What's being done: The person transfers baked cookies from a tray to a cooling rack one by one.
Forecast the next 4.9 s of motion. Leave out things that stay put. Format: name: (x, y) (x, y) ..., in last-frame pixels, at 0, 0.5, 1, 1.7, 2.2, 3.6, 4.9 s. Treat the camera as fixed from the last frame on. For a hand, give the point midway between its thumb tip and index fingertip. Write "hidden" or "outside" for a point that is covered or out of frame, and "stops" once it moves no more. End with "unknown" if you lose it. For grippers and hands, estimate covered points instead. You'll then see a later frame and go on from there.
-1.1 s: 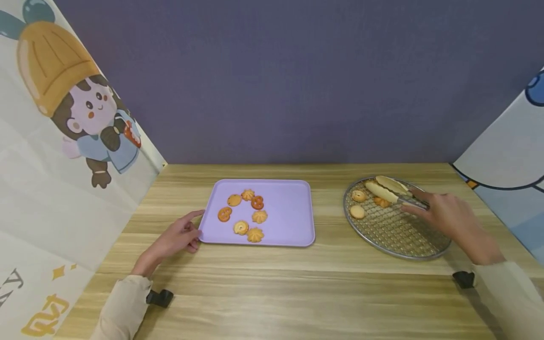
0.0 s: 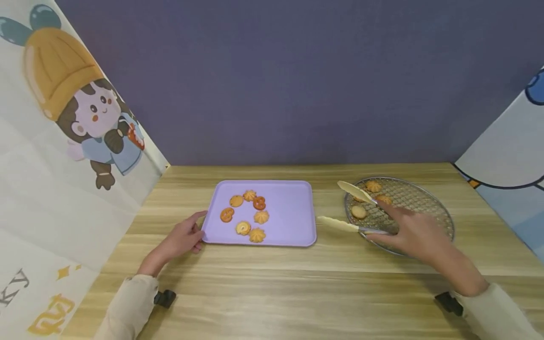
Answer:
metal tongs with cream tips: (364, 215) (338, 236) (323, 234) (294, 226) (287, 225) (316, 229) (373, 228)
golden swirl cookie: (262, 216) (262, 216) (262, 216) (262, 216) (263, 219) (287, 219) (341, 210)
right hand: (377, 221) (349, 241) (333, 239) (306, 232) (300, 234) (327, 235) (387, 237)

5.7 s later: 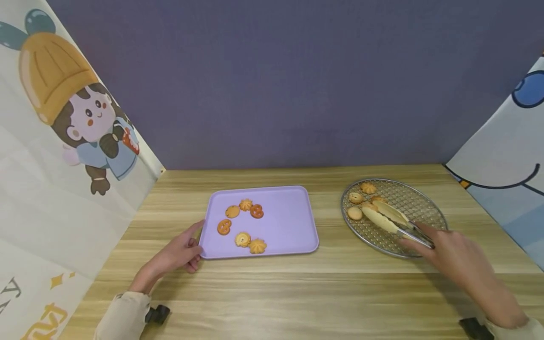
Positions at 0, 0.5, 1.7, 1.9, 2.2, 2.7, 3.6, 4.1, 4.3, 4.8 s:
metal tongs with cream tips: (399, 226) (401, 228) (383, 228) (372, 229) (360, 228) (326, 229) (290, 231) (290, 235) stops
golden swirl cookie: (258, 246) (258, 246) (258, 246) (258, 246) (258, 246) (258, 246) (258, 246) (261, 239) (262, 238) (264, 235)
right hand: (414, 236) (417, 238) (397, 238) (389, 235) (373, 233) (338, 235) (300, 234) (301, 239) stops

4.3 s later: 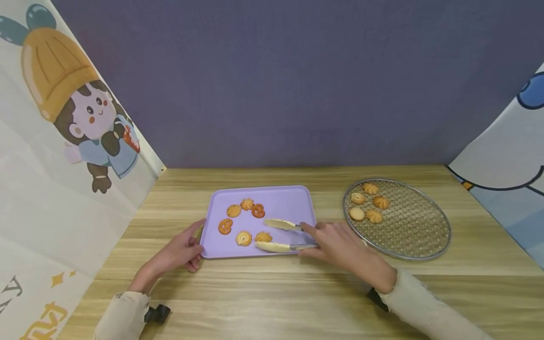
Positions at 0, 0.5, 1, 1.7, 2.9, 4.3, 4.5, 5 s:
metal tongs with cream tips: (292, 237) (293, 239) (303, 235) (334, 235) (394, 239) (420, 253) stops
golden swirl cookie: (264, 238) (265, 234) (273, 229) (299, 224) (357, 219) (384, 231) stops
right hand: (302, 241) (305, 244) (314, 240) (344, 240) (407, 246) (437, 260) stops

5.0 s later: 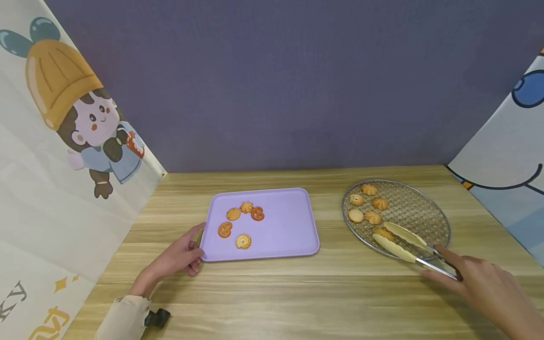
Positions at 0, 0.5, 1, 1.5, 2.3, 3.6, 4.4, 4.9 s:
metal tongs with cream tips: (418, 253) (405, 248) (379, 246) (351, 241) (313, 232) (283, 216) (286, 216) (300, 216)
reddish pretzel-shaped cookie: (258, 213) (258, 213) (258, 213) (258, 213) (258, 213) (258, 210) (260, 210) (270, 208)
right hand: (436, 261) (421, 256) (395, 255) (364, 248) (325, 237) (297, 227) (300, 224) (313, 224)

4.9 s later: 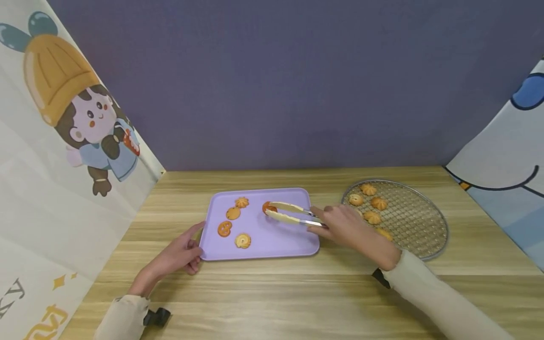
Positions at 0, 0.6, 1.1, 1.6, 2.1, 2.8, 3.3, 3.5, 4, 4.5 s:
metal tongs with cream tips: (300, 215) (321, 222) (344, 224) (368, 224) (393, 216) (417, 205) (419, 203) (420, 204) (421, 205) (413, 212)
reddish pretzel-shaped cookie: (269, 208) (289, 210) (308, 209) (331, 205) (356, 197) (386, 187) (388, 188) (390, 189) (391, 191) (392, 194)
right hand: (313, 223) (337, 230) (360, 233) (382, 233) (408, 227) (431, 215) (431, 214) (433, 217) (435, 218) (428, 223)

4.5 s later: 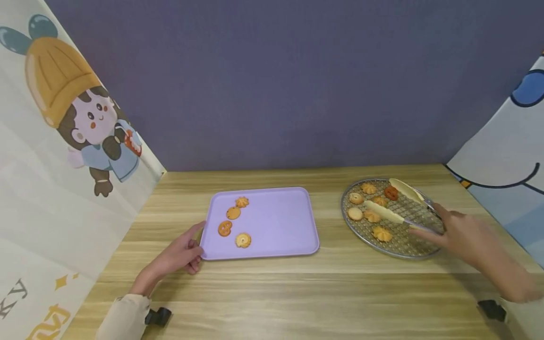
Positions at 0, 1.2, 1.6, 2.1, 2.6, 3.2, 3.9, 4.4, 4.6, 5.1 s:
metal tongs with cream tips: (412, 211) (334, 231) (306, 235) (279, 234) (274, 235) (272, 237) (293, 233) (306, 233) (313, 234) (339, 236)
pale round ring cookie: (243, 240) (243, 240) (243, 240) (243, 240) (245, 236) (246, 234) (262, 229) (274, 227) (280, 227) (303, 225)
right hand: (427, 221) (347, 237) (318, 239) (289, 238) (284, 241) (282, 242) (303, 236) (318, 238) (324, 239) (348, 240)

